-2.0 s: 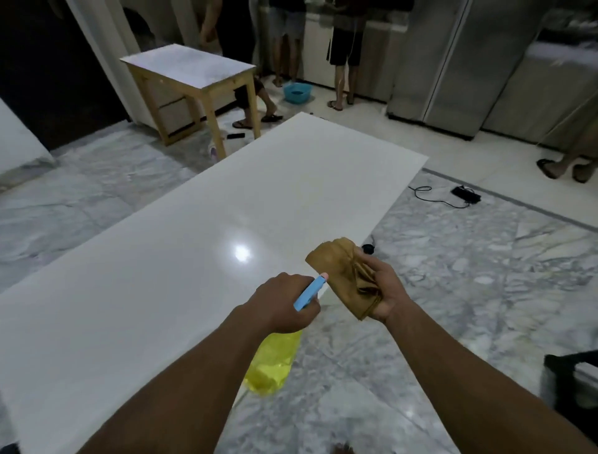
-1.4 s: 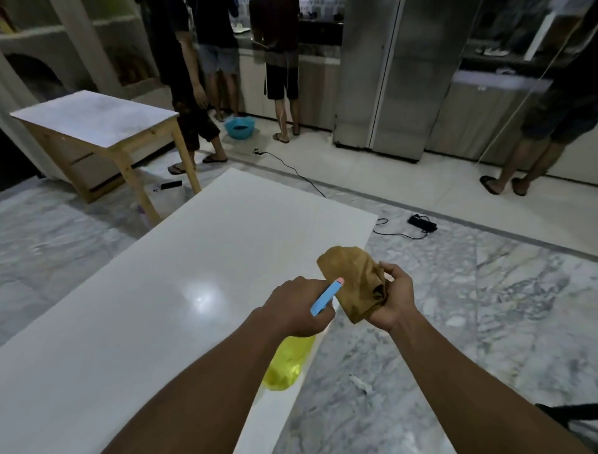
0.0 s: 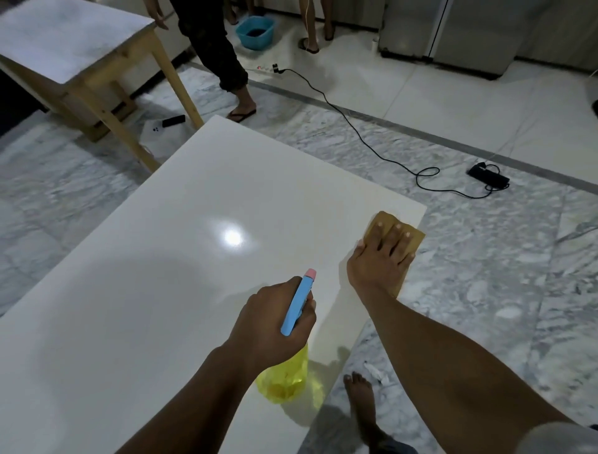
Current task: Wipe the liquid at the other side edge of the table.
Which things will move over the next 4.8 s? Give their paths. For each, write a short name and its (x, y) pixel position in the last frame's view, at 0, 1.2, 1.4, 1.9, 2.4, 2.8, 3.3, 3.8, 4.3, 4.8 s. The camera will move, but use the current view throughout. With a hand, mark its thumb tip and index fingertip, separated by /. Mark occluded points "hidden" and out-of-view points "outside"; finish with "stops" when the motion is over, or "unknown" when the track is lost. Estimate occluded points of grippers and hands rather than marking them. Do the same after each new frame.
yellow spray bottle with blue trigger head: (287, 354) outside outside hidden hidden hidden hidden hidden outside (302, 447)
brown cleaning cloth: (391, 243) outside outside outside outside outside hidden hidden outside (422, 309)
left hand: (311, 305)/(305, 307) outside outside unknown
right hand: (363, 246)/(383, 229) outside outside outside outside outside unknown

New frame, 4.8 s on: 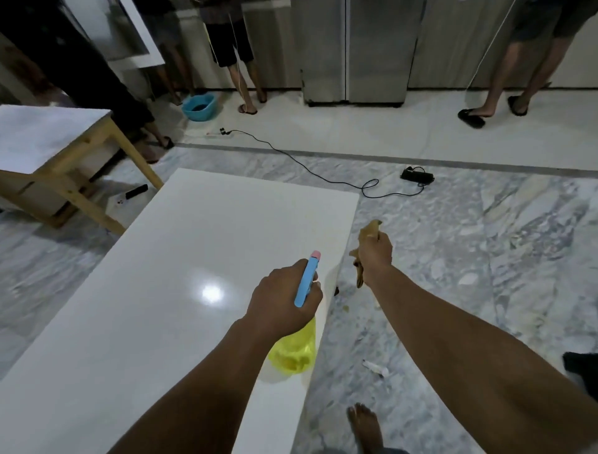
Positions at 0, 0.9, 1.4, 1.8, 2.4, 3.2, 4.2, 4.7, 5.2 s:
yellow spray bottle with blue trigger head: (295, 332) (289, 303) outside outside hidden hidden hidden hidden outside
brown cleaning cloth: (365, 248) (335, 249) (274, 453) outside outside hidden hidden hidden outside
left hand: (316, 282)/(313, 281) (303, 265)/(301, 265) outside outside unknown
right hand: (373, 231)/(362, 234) (331, 259)/(335, 246) outside/(278, 444) outside unknown

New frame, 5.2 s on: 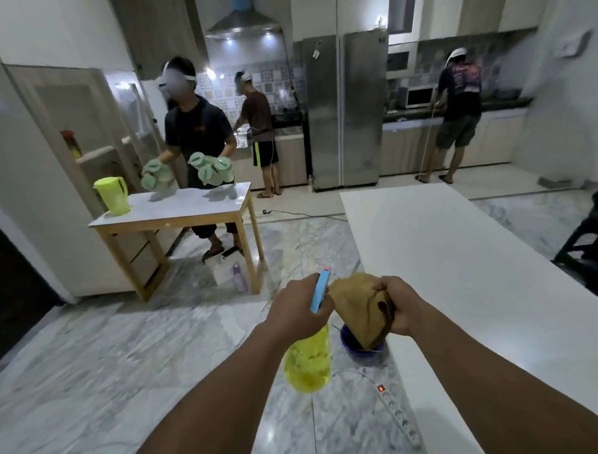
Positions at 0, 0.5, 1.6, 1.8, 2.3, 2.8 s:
yellow spray bottle with blue trigger head: (309, 344) (376, 293) (433, 292) (432, 291) (430, 295) (429, 296)
brown cleaning cloth: (362, 307) (440, 294) (473, 353) (467, 341) (458, 335) (448, 345)
left hand: (330, 295)/(323, 296) (404, 263)/(400, 263) (459, 290)/(459, 286) (455, 287)/(456, 285) (449, 289)/(454, 287) (450, 293)/(456, 290)
right hand: (372, 293)/(357, 294) (455, 286)/(450, 284) (490, 357)/(484, 349) (482, 346)/(479, 336) (441, 323)/(459, 337) (415, 339)/(440, 336)

